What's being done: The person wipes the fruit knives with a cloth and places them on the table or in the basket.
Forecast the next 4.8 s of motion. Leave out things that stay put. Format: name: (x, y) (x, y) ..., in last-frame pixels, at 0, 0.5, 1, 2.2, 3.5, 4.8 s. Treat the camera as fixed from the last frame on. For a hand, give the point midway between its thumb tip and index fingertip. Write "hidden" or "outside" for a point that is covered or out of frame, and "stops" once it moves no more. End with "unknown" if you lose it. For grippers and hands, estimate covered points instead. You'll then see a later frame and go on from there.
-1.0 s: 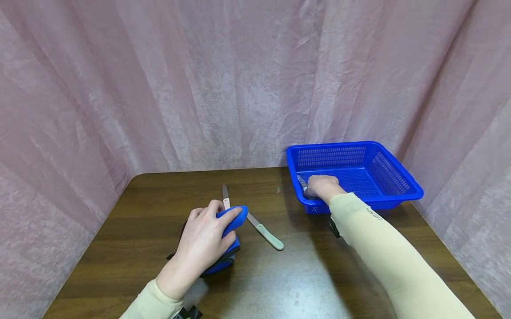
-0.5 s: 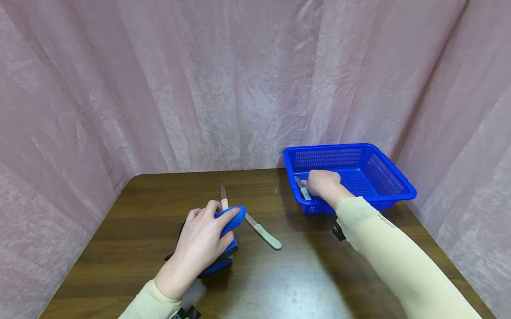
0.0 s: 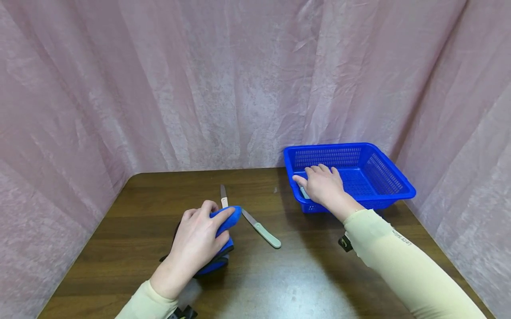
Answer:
right hand: (298, 172) (287, 179) (274, 192) (260, 224) (264, 233) (274, 227)

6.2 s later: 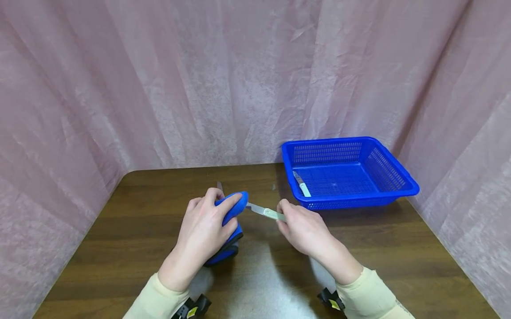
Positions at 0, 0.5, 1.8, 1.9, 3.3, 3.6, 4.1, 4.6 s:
blue cloth with black trim: (231, 227) (236, 228) (240, 233) (240, 233) (229, 227) (226, 225) (222, 223) (236, 231)
left hand: (234, 205) (241, 207) (248, 214) (248, 214) (234, 206) (230, 204) (226, 201) (242, 211)

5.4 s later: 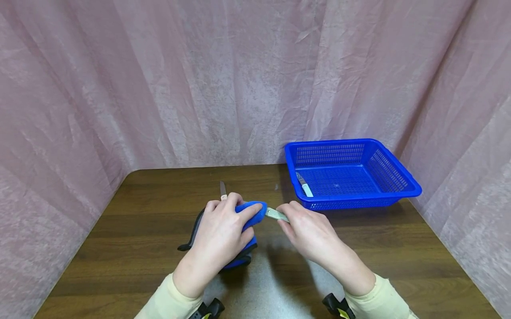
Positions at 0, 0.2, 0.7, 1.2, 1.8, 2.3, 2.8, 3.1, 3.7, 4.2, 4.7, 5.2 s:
blue cloth with black trim: (247, 234) (245, 233) (241, 230) (236, 227) (232, 225) (229, 223) (227, 222) (228, 221) (229, 221) stops
fruit knife with pale green handle: (271, 213) (271, 213) (271, 212) (272, 212) (272, 212) (273, 211) (274, 211) (274, 211) (275, 210) (277, 209) (279, 206) (280, 202)
left hand: (254, 215) (252, 214) (248, 211) (242, 208) (236, 205) (232, 203) (229, 200) (230, 200) (233, 200) stops
right hand: (275, 218) (276, 217) (276, 217) (276, 217) (277, 216) (278, 216) (279, 216) (280, 216) (284, 216) (287, 216) (288, 214) (283, 206)

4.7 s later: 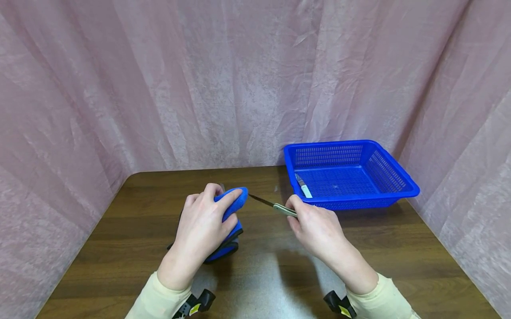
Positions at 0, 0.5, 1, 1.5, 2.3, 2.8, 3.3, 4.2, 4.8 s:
blue cloth with black trim: (231, 222) (231, 222) (233, 223) (241, 229) (251, 236) (249, 235) (245, 233) (238, 229) (235, 227)
left hand: (234, 201) (235, 201) (236, 202) (246, 208) (258, 217) (256, 217) (252, 214) (244, 209) (239, 207)

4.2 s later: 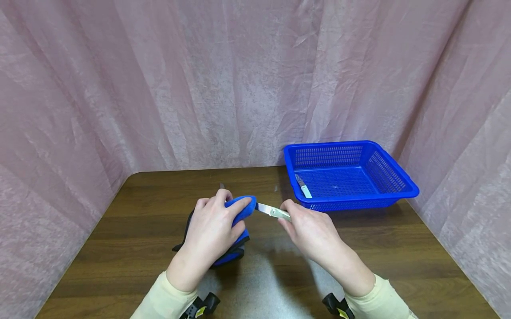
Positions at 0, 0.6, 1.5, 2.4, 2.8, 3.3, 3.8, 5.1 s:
blue cloth with black trim: (238, 229) (235, 227) (231, 224) (248, 235) (248, 236) (244, 233) (240, 230) (232, 226)
left hand: (244, 208) (239, 206) (234, 203) (256, 217) (256, 217) (251, 214) (246, 211) (236, 206)

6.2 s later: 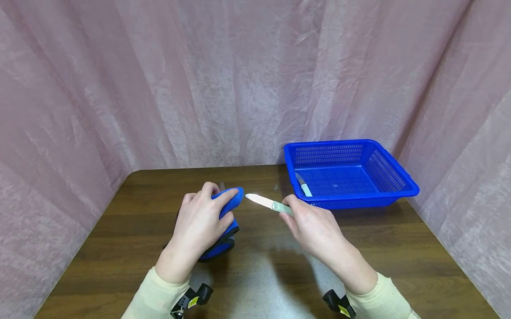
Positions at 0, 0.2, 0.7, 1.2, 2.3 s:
blue cloth with black trim: (227, 221) (227, 220) (230, 222) (232, 227) (235, 233)
fruit knife with pale green handle: (275, 206) (277, 203) (292, 193) (310, 181) (325, 166)
left hand: (229, 200) (230, 200) (233, 201) (235, 205) (240, 213)
right hand: (279, 211) (281, 208) (298, 198) (315, 186) (329, 173)

